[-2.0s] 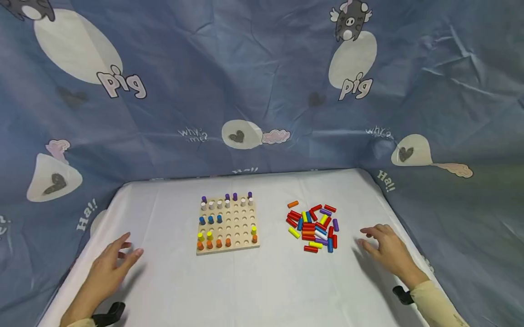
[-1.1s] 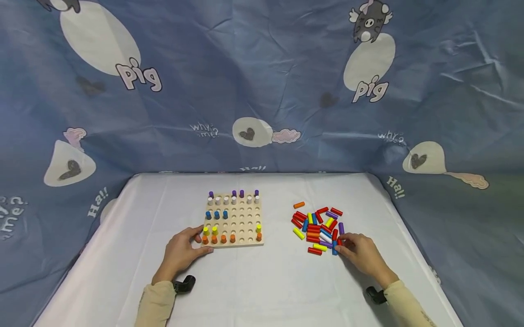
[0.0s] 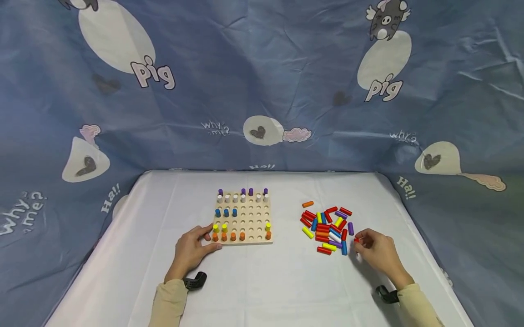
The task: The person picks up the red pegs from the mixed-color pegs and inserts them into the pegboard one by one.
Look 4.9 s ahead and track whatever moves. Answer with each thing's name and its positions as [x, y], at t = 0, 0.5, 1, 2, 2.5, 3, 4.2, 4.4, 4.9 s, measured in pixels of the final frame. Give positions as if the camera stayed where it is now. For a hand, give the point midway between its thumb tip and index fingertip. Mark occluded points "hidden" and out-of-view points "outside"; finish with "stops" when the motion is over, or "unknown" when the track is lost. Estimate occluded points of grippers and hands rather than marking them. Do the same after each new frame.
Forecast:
red peg: [357, 241] [330, 212] [287, 200] [243, 204] [228, 209] [221, 214] [219, 220] stops
right hand: [349, 241] [324, 213] [283, 199] [241, 204] [226, 207] [219, 211] [215, 218] [213, 219] [210, 221]

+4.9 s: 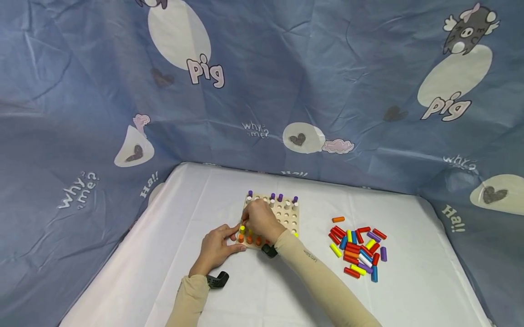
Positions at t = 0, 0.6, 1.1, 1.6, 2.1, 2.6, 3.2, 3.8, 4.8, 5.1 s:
red peg: [352, 272] [352, 272] [352, 272] [352, 272] [352, 272] [350, 268] [349, 255] [351, 251] [316, 227] [300, 221]
right hand: [238, 222] [238, 221] [252, 212] [321, 230] [342, 272] [342, 272] [342, 260] [341, 253] [313, 225] [297, 219]

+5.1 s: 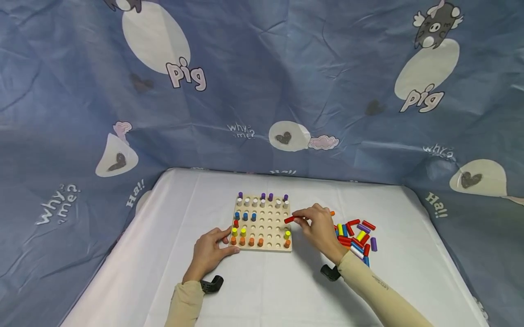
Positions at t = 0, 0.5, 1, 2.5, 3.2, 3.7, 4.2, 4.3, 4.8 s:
red peg: [291, 219] [272, 216] [257, 220] [247, 225] [244, 225] hidden hidden hidden [245, 224]
right hand: [287, 217] [269, 213] [255, 215] [243, 221] stops

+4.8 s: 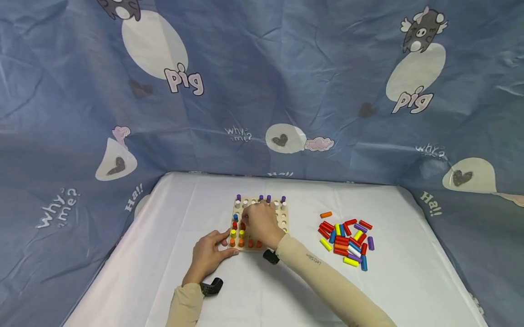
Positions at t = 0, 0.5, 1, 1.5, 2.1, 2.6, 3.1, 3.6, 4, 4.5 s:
red peg: [323, 233] hidden hidden hidden hidden hidden hidden [315, 225] [310, 217] [299, 215]
right hand: [238, 221] [279, 208] [310, 225] [313, 231] [315, 230] [313, 232] [312, 232] [310, 228] [301, 220] [290, 214]

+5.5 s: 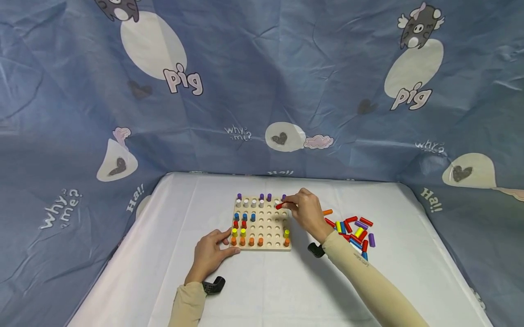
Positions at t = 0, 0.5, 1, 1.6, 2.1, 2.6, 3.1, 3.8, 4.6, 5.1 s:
red peg: [280, 206] [269, 205] [263, 211] [258, 218] [254, 225] stops
right hand: [277, 202] [267, 202] [260, 207] [256, 214] [249, 221] [243, 225] [245, 223] [244, 223] [257, 211] [309, 212]

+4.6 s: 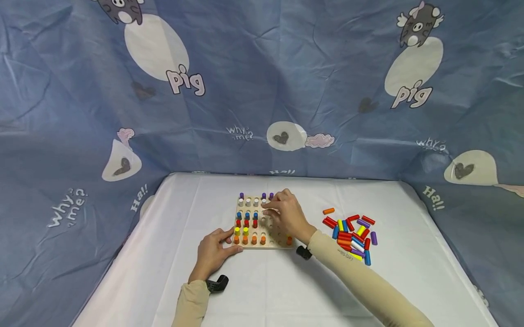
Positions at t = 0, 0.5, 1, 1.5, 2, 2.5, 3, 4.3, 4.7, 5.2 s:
red peg: [328, 223] [328, 223] [325, 222] [323, 223] [322, 223] [321, 221] [314, 214] [291, 213] [285, 211] [274, 213]
right hand: [259, 210] [310, 210] [316, 221] [315, 223] [314, 224] [313, 224] [307, 213] [287, 211] [281, 209] [272, 211]

